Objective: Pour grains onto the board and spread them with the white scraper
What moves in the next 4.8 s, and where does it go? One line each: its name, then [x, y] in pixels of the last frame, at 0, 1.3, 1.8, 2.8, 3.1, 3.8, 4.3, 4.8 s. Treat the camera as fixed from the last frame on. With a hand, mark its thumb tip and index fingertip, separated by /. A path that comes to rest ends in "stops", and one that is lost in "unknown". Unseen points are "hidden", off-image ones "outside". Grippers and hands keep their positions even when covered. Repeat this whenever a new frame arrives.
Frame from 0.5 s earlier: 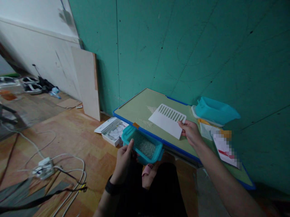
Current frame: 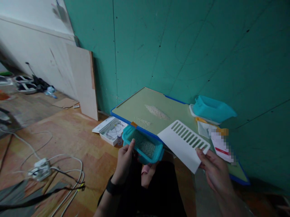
teal plastic container with grains: [143, 145] [135, 142] [133, 142] [134, 143] stops
white slotted scraper: [184, 143] [154, 124] [150, 116] [182, 123] [176, 119] [166, 112] [153, 109] [184, 122]
left hand: [135, 141]/[135, 153] [126, 136]/[126, 149] [124, 137]/[125, 150] [125, 138]/[126, 151] [125, 138]/[126, 151] [127, 138]/[127, 152] [127, 139]/[129, 153] [126, 141]/[128, 154]
right hand: [197, 150]/[192, 144] [164, 123]/[164, 125] [158, 117]/[159, 119] [188, 125]/[186, 126] unknown

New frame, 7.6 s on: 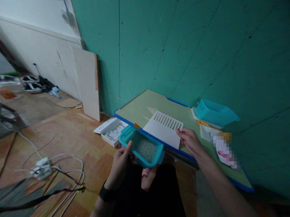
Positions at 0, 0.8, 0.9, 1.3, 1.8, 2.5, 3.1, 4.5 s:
white slotted scraper: [164, 128] [177, 125] [173, 124] [163, 120] [159, 119] [157, 123] [163, 119] [150, 121]
right hand: [175, 130]/[175, 132] [185, 128]/[185, 129] [182, 126]/[182, 128] [171, 122]/[172, 123] [167, 120]/[168, 122] [166, 123]/[167, 125] [171, 121]/[171, 122] [159, 122]/[160, 123]

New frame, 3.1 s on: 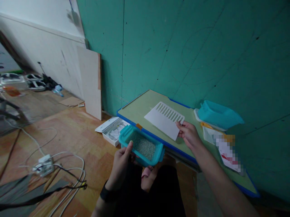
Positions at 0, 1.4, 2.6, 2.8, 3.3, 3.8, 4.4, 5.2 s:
white slotted scraper: [165, 120] [153, 122] [154, 123] [166, 116] [197, 126] [180, 120] [165, 114] [178, 123]
right hand: [175, 122]/[174, 123] [162, 123]/[163, 124] [162, 124]/[163, 126] [176, 120]/[176, 121] [207, 131]/[206, 130] [189, 124]/[188, 124] [174, 115]/[174, 117] [185, 126]/[186, 127]

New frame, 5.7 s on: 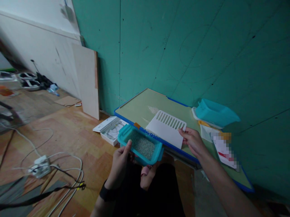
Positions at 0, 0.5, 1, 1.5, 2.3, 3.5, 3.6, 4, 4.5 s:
white slotted scraper: [167, 128] [168, 127] [172, 130] [160, 115] [154, 120] [179, 118] [178, 118] [164, 111] [162, 109]
right hand: [177, 130]/[177, 131] [179, 129]/[179, 130] [182, 132]/[182, 132] [167, 117]/[169, 118] [162, 121]/[164, 123] [188, 122]/[187, 122] [187, 121]/[185, 122] [172, 113]/[171, 115] [170, 110]/[170, 113]

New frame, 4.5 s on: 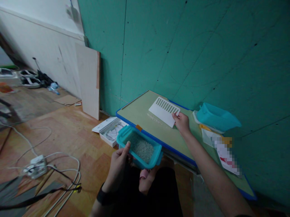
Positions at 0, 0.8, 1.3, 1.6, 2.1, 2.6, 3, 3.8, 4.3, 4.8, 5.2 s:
white slotted scraper: [164, 112] [163, 111] [162, 112] [159, 116] [161, 112] [160, 115] [159, 116] [172, 121] [172, 123] [181, 122] [175, 130]
right hand: [172, 113]/[172, 115] [170, 115]/[170, 117] [170, 116]/[169, 117] [168, 120]/[166, 121] [169, 117]/[168, 118] [170, 120]/[168, 121] [168, 122]/[167, 122] [182, 128]/[180, 128] [182, 130]/[180, 131] [190, 130]/[188, 129] [185, 133]/[184, 134]

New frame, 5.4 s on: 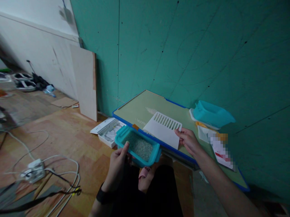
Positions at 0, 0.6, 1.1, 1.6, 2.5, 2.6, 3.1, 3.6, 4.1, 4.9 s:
teal plastic container with grains: [138, 146] [134, 145] [133, 145] [133, 145] [132, 144] [132, 144] [130, 144] [131, 144] [136, 146] [138, 146]
white slotted scraper: [164, 129] [165, 122] [158, 126] [152, 118] [149, 124] [149, 122] [146, 122] [175, 112] [190, 124] [163, 111]
left hand: [129, 142]/[132, 158] [125, 142]/[127, 157] [125, 142]/[126, 157] [124, 141]/[124, 157] [123, 142]/[126, 157] [122, 141]/[125, 157] [120, 140]/[123, 156] [122, 141]/[124, 156] [126, 142]/[127, 157] [130, 142]/[129, 158]
right hand: [173, 130]/[174, 132] [173, 124]/[173, 125] [168, 127]/[169, 129] [159, 119]/[161, 120] [158, 125]/[159, 126] [158, 123]/[159, 124] [154, 122]/[156, 123] [182, 117]/[183, 117] [198, 128]/[196, 126] [171, 113]/[171, 114]

